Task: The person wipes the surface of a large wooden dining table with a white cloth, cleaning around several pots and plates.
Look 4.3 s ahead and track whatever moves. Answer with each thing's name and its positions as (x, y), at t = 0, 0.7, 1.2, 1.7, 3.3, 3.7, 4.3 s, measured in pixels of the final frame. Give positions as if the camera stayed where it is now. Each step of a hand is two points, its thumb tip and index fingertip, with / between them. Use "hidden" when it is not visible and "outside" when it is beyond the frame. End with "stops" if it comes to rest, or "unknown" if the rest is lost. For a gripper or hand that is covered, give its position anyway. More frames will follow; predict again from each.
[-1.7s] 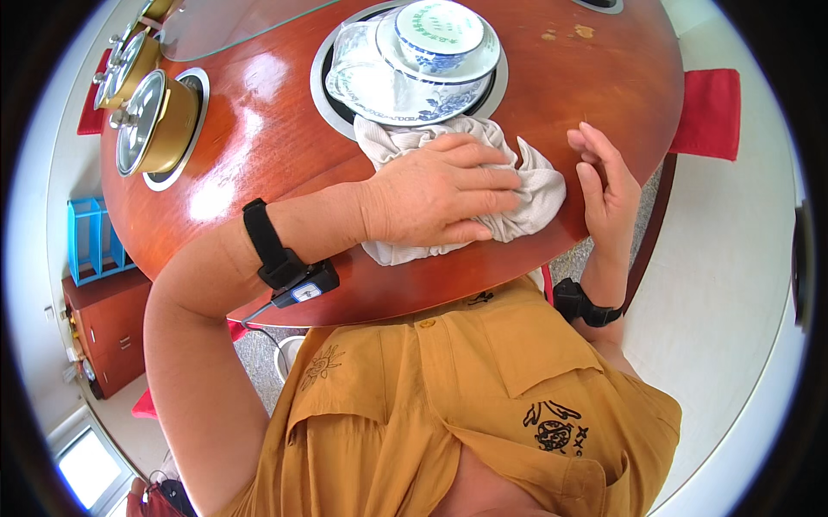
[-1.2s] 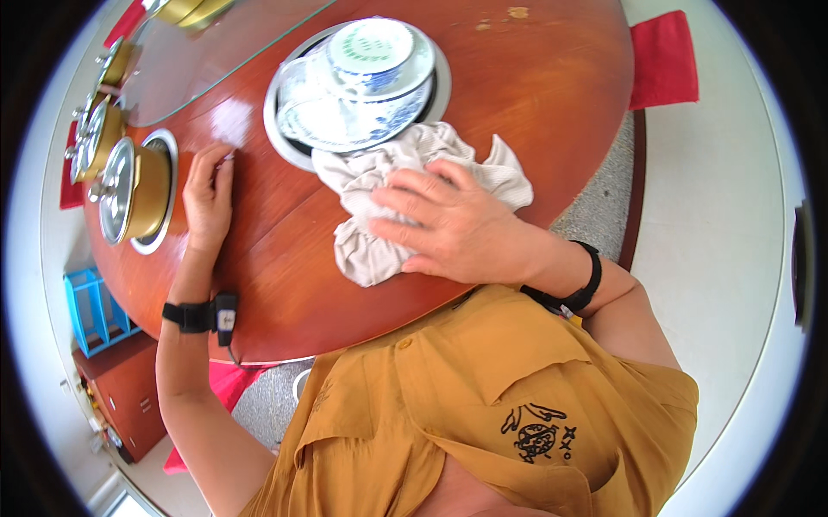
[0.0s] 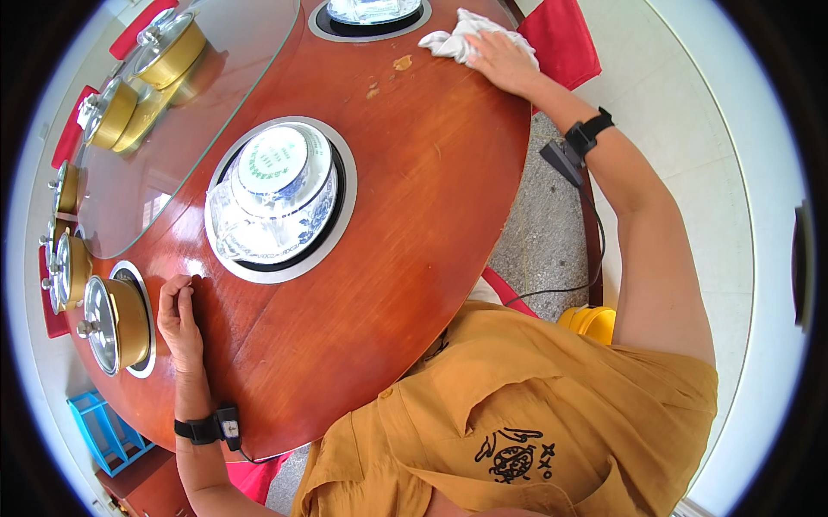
white cloth: (472, 39) (350, 66) (295, 52) (324, 67) (432, 170) (445, 152) (491, 144)
right hand: (469, 61)/(465, 36) (344, 96)/(325, 75) (295, 70)/(282, 47) (332, 94)/(315, 66) (462, 113)/(439, 79) (507, 101)/(497, 100) (558, 117)/(552, 95)

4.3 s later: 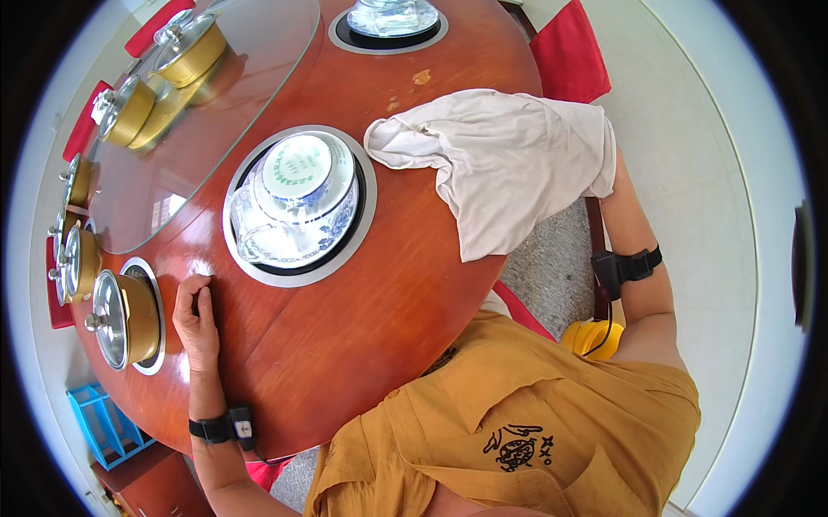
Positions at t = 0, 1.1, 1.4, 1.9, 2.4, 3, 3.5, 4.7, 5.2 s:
white cloth: (502, 158) outside (444, 115) (431, 155) (408, 202) (458, 172) (458, 156) (509, 61) outside
right hand: (567, 132)/(562, 110) outside (501, 185)/(466, 182) (497, 255)/(460, 266) (470, 247)/(438, 246) (502, 91)/(508, 68) (466, 240)/(449, 198) outside unknown

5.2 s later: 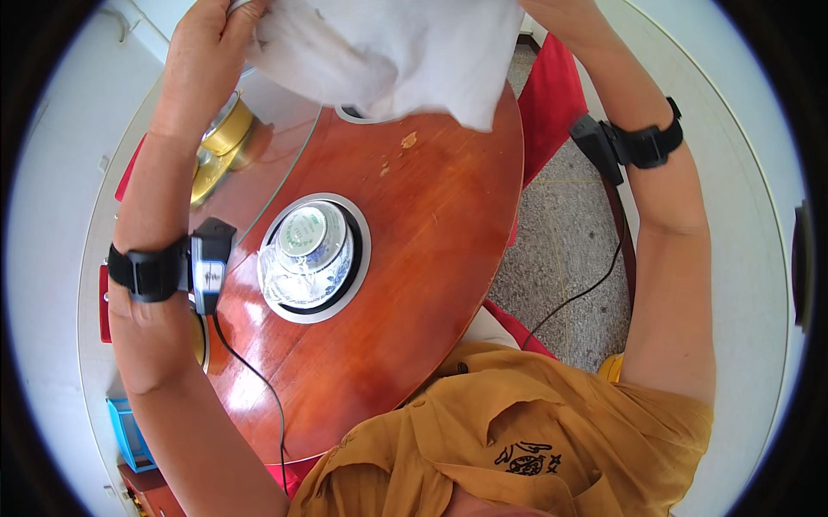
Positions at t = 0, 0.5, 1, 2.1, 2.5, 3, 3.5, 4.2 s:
white cloth: (388, 52) (441, 189) (426, 166) (399, 177) (389, 160) (388, 150) (406, 259) (359, 364)
left hand: outside (381, 267)/(400, 245) (357, 217)/(372, 171) (237, 329)/(240, 310) (237, 348)/(239, 335) (294, 501)/(290, 481) (286, 424)/(271, 407) (354, 408)/(325, 373)
right hand: outside (507, 212)/(494, 198) (485, 167)/(474, 132) (389, 154)/(373, 119) (378, 174)/(361, 153) (375, 163)/(360, 143) (423, 294)/(395, 265) (375, 373)/(337, 337)

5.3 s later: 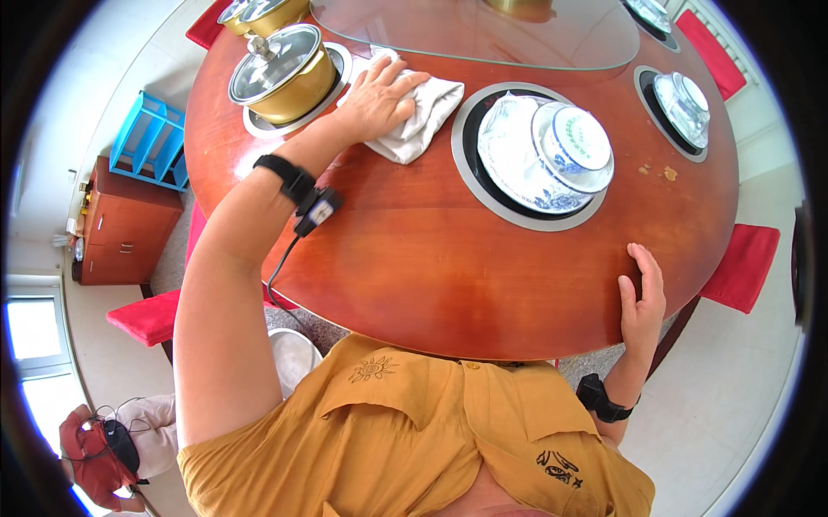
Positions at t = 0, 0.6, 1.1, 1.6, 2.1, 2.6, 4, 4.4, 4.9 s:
white cloth: (408, 110) (405, 102) (427, 90) (446, 75) (365, 94) (285, 177) (494, 290) (294, 205) (203, 159)
left hand: (408, 101)/(425, 76) (385, 126)/(424, 115) (421, 122)/(445, 95) (432, 102)/(455, 83) (376, 105)/(357, 110) (297, 194)/(281, 167) (475, 336)/(517, 321) (293, 219)/(304, 184) (203, 136)/(197, 127)

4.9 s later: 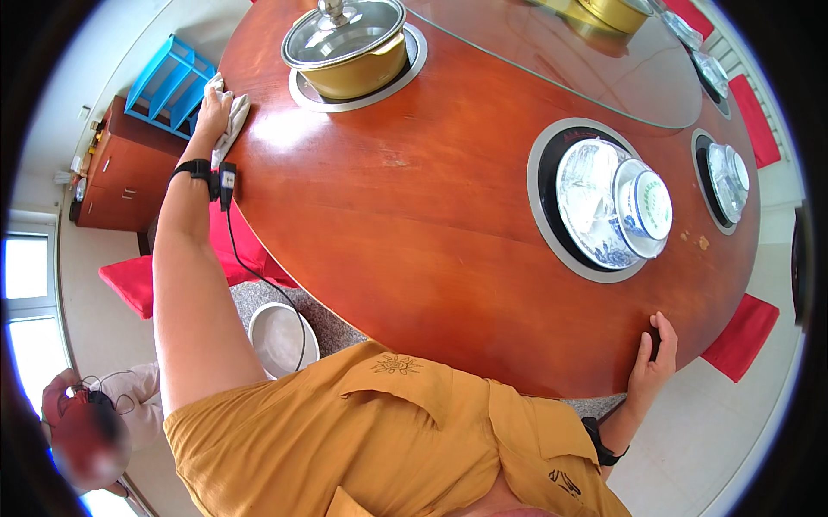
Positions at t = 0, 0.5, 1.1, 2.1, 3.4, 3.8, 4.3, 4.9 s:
white cloth: (228, 119) (275, 64) (280, 115) (390, 152) (483, 164) (480, 264) (584, 338) (596, 332)
left hand: (232, 93)/(227, 82) (284, 48)/(288, 39) (285, 99)/(293, 76) (407, 165)/(430, 121) (478, 179)/(528, 164) (463, 292)/(517, 288) (583, 374)/(614, 368) (470, 175)/(497, 157)
right hand: (647, 335)/(658, 316) (649, 336)/(659, 315) (645, 333)/(657, 314) (638, 334)/(652, 315) (640, 331)/(655, 316) (637, 330)/(653, 314) (650, 337)/(668, 321) (558, 361)/(568, 333)

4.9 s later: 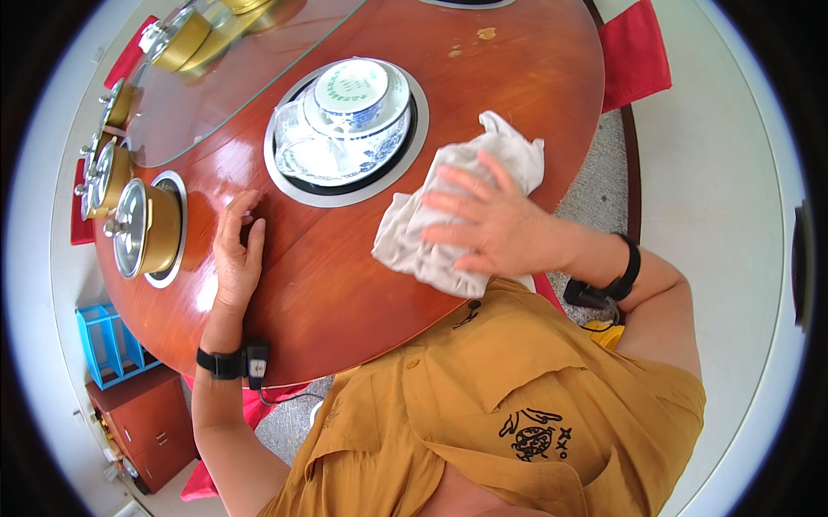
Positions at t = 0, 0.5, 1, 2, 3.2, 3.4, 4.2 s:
white cloth: (459, 207) (475, 54) (412, 18) (375, 37) (551, 12) outside outside
left hand: (260, 222)/(257, 195) (269, 229)/(258, 191) (277, 230)/(264, 190) (274, 233)/(270, 210) (271, 235)/(270, 214) (266, 235)/(265, 214) (259, 244)/(249, 211)
right hand: (458, 261)/(433, 236) (455, 62)/(440, 48) (373, 23)/(377, 9) (386, 46)/(369, 34) (547, 14)/(548, 6) (550, 2)/outside outside

